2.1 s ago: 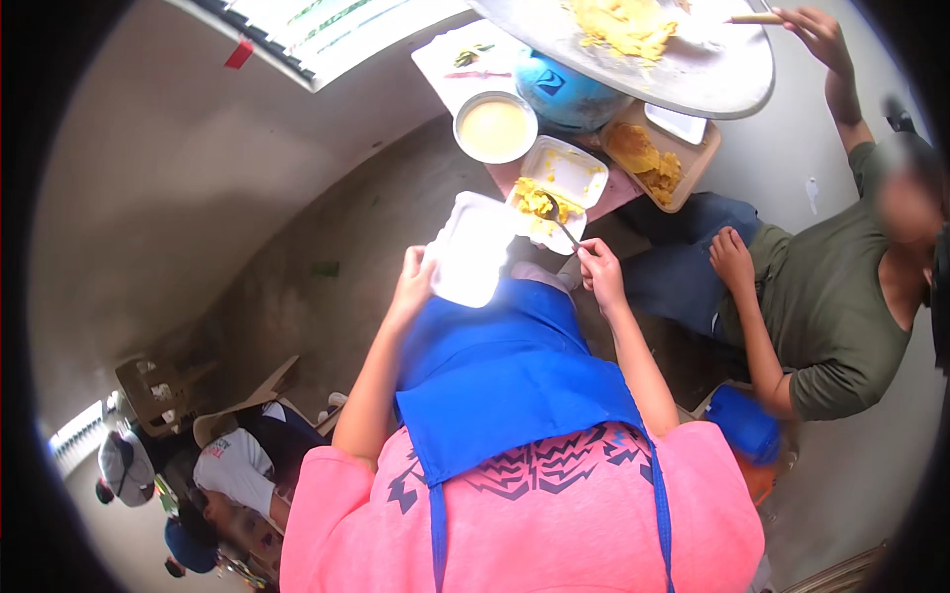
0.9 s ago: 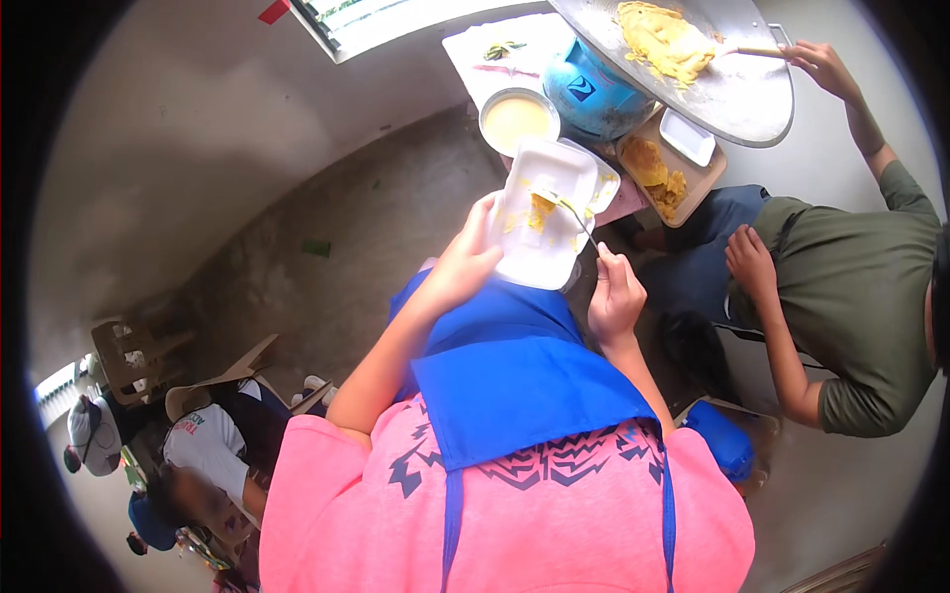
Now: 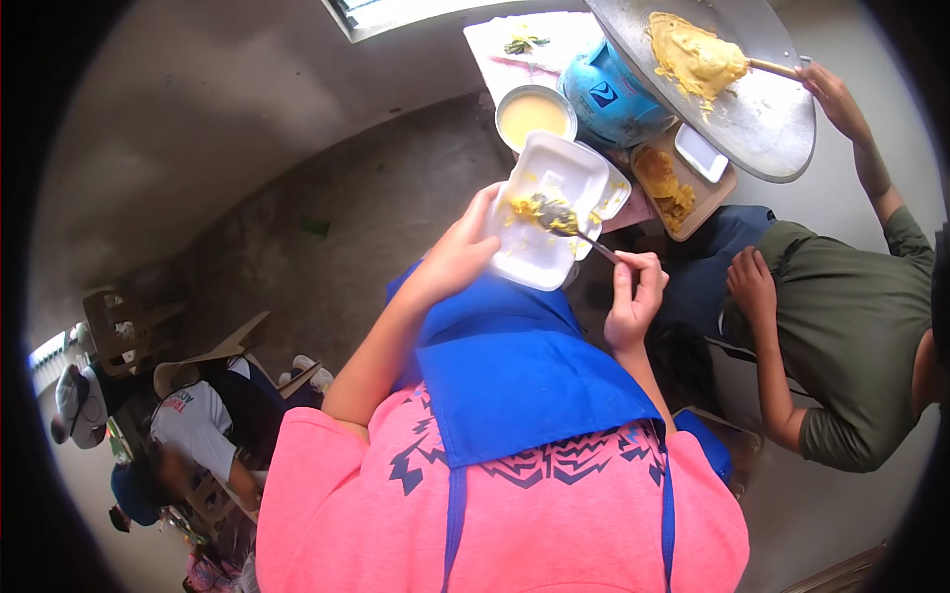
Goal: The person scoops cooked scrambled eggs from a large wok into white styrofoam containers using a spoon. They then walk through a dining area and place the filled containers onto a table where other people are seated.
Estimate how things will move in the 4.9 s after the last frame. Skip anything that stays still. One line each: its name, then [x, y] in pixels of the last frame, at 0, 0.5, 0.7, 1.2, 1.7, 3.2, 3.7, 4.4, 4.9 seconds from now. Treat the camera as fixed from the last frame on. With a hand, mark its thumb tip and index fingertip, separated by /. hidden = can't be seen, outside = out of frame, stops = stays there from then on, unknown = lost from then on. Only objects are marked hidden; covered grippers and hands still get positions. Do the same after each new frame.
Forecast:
white styrofoam tray: [545, 211] [537, 210] [486, 210] [466, 221] [467, 229] [488, 220] [492, 225] [451, 245] [463, 243]
metal spoon: [588, 240] [618, 211] [617, 218] [575, 224] [569, 226] [572, 235] [573, 237] [569, 233] [565, 227]
left hand: [493, 246]/[509, 190] [483, 237]/[501, 188] [447, 228]/[454, 196] [437, 245]/[438, 217] [436, 251]/[438, 225] [453, 239]/[462, 210] [457, 242]/[466, 216] [419, 268]/[424, 240] [428, 264]/[435, 234]
right hand: [622, 262]/[621, 259] [641, 247]/[624, 249] [629, 244]/[616, 246] [579, 253]/[582, 232] [571, 254]/[575, 231] [574, 269]/[578, 247] [574, 270]/[577, 248] [565, 263]/[574, 243] [560, 261]/[568, 240]

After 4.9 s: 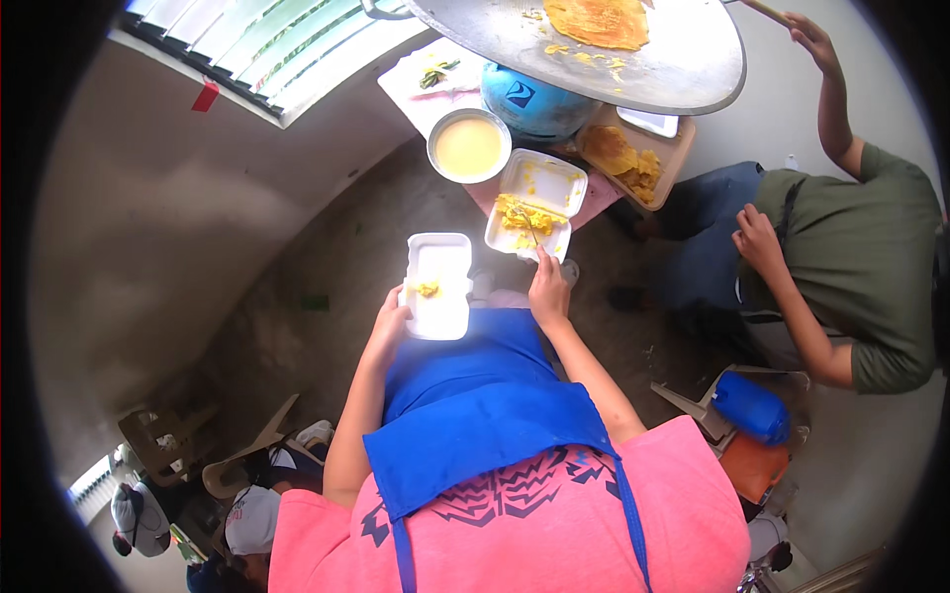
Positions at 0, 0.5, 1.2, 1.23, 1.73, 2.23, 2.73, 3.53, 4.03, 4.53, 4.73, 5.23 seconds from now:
white styrofoam tray: [438, 286] [434, 279] [436, 285] [436, 286] [437, 283] [499, 284] [524, 289] [530, 284] [519, 298] [484, 262] [492, 241] [514, 220]
metal spoon: [534, 237] [536, 245] [527, 243] [527, 244] [530, 234] [533, 245] hidden hidden [555, 245] [564, 245] [559, 236] [550, 211]
left hand: [409, 316]/[410, 286] [409, 313]/[407, 280] [408, 319]/[406, 287] [408, 319]/[406, 287] [409, 318]/[408, 286] [468, 292]/[481, 269] [494, 290]/[505, 272] [500, 288]/[512, 267] [486, 302]/[498, 282] [458, 289]/[461, 262] [467, 272]/[464, 231] [473, 265]/[476, 205]
right hand: [541, 272]/[541, 249] [540, 276]/[542, 253] [530, 273]/[533, 247] [529, 272]/[532, 248] [535, 244]/[537, 235] [533, 271]/[538, 247] [531, 287]/[537, 271] [555, 273]/[546, 272] [569, 265]/[566, 254] [582, 264]/[570, 254] [582, 270]/[575, 251] [586, 266]/[576, 243]

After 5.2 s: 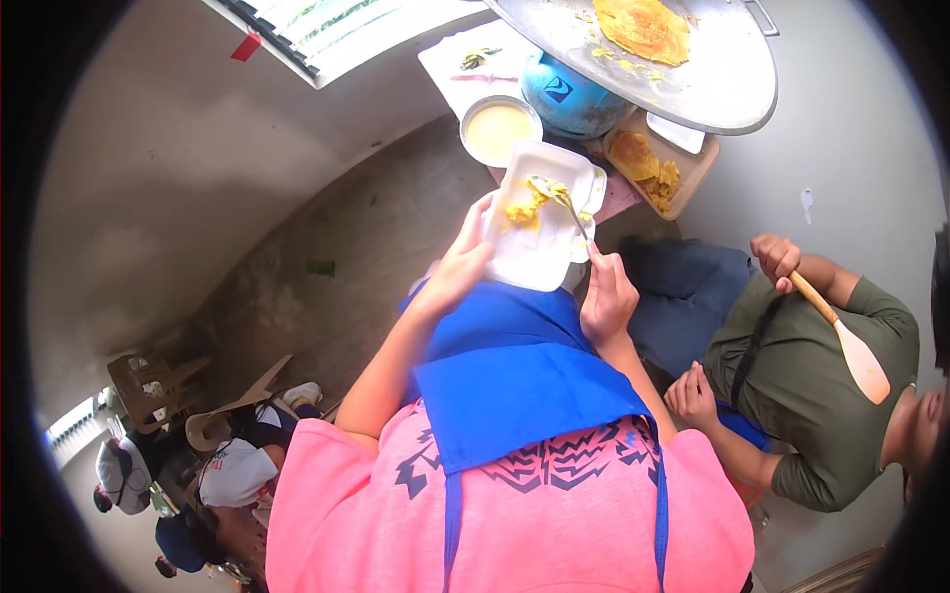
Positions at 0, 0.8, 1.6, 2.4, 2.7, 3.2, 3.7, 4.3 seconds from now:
white styrofoam tray: [537, 216] [529, 227] [527, 227] [526, 232] [521, 227] [472, 225] [443, 242] [436, 251]
metal spoon: [573, 213] [583, 221] [575, 232] [554, 244] [574, 239] [586, 233] [560, 250] [549, 240]
left hand: [491, 254]/[501, 196] [480, 265]/[494, 205] [478, 269]/[491, 204] [479, 272]/[494, 205] [472, 268]/[483, 203] [435, 261]/[439, 212] [412, 279]/[410, 235] [405, 286]/[404, 242]
right hand: [598, 271]/[594, 248] [612, 288]/[600, 262] [610, 291]/[596, 273] [584, 280]/[578, 270] [609, 285]/[597, 278] [603, 258]/[596, 255] [561, 279]/[563, 263] [543, 268]/[548, 257]

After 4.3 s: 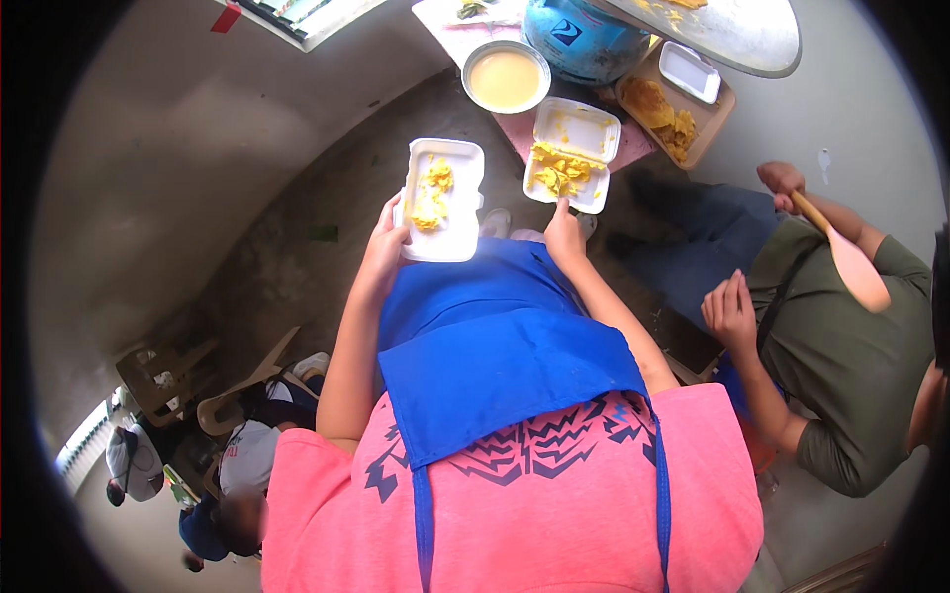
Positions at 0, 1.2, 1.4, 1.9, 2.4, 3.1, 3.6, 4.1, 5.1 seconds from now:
white styrofoam tray: [442, 200] [447, 201] [448, 198] [452, 197] [457, 197] [513, 179] stops
metal spoon: [563, 190] [579, 202] [581, 203] [577, 198] [578, 196] [569, 202] [589, 201] [588, 205] [564, 206]
left hand: [410, 239]/[407, 194] [415, 236]/[413, 193] [415, 234]/[414, 190] [418, 233]/[418, 188] [421, 234]/[421, 190] [497, 215]/[506, 185] [503, 208]/[516, 186] stops
right hand: [557, 219]/[562, 207] [590, 234]/[589, 218] [590, 237]/[589, 218] [584, 233]/[584, 213] [590, 209]/[582, 205] [581, 228]/[578, 215] [598, 223]/[595, 213] [599, 229]/[594, 221] [580, 218]/[575, 220]

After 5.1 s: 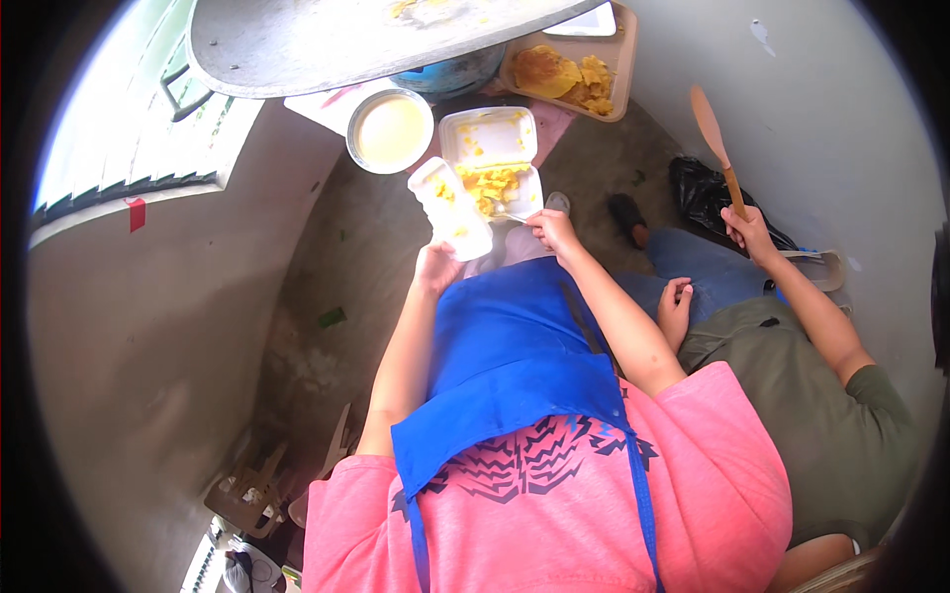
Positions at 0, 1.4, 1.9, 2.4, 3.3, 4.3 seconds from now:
white styrofoam tray: [450, 209] [480, 210] [509, 190] [527, 185] [513, 191] [514, 215]
metal spoon: [511, 216] [549, 196] [568, 174] [589, 169] [578, 183] [593, 189]
left hand: [451, 250]/[461, 221] [453, 246]/[466, 217] [477, 216]/[492, 191] [494, 207]/[509, 187] [478, 218]/[494, 195] [497, 249]/[503, 217]
right hand: [531, 221]/[528, 225] [565, 211]/[562, 213] [588, 194]/[582, 197] [613, 191]/[601, 194] [601, 202]/[594, 207] [617, 219]/[604, 208]

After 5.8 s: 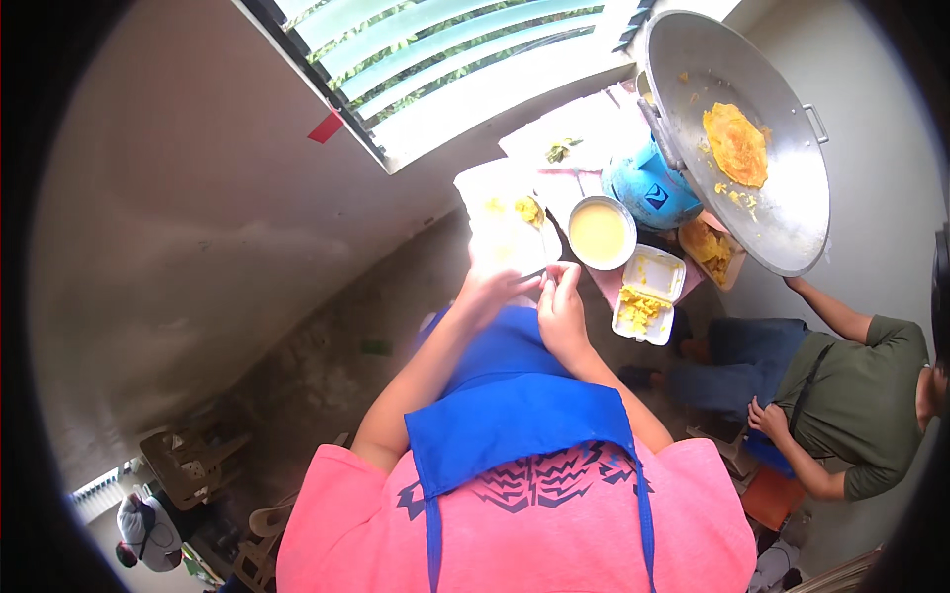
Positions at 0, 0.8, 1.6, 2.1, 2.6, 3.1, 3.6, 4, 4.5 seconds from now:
white styrofoam tray: [505, 216] [486, 169] [486, 145] [499, 163] [602, 278] [591, 283] [573, 237] [729, 377] [728, 419]
metal spoon: [534, 274] [513, 198] [504, 175] [515, 195] [592, 327] [598, 324] [601, 296] [689, 486] [707, 500]
left hand: [515, 270]/[500, 234] [504, 216]/[497, 189] [482, 185]/[488, 156] [482, 209]/[486, 169] [579, 329]/[578, 275] [569, 342]/[571, 288] [549, 262]/[553, 230] [726, 343]/[709, 357] [732, 390]/[715, 400]
right hand: [548, 282]/[553, 271] [498, 242]/[509, 230] [502, 194]/[515, 202] [498, 216]/[519, 216] [564, 357]/[616, 347] [554, 357]/[595, 338] [586, 335]/[612, 328] [660, 521]/[682, 512] [680, 537]/[696, 529]

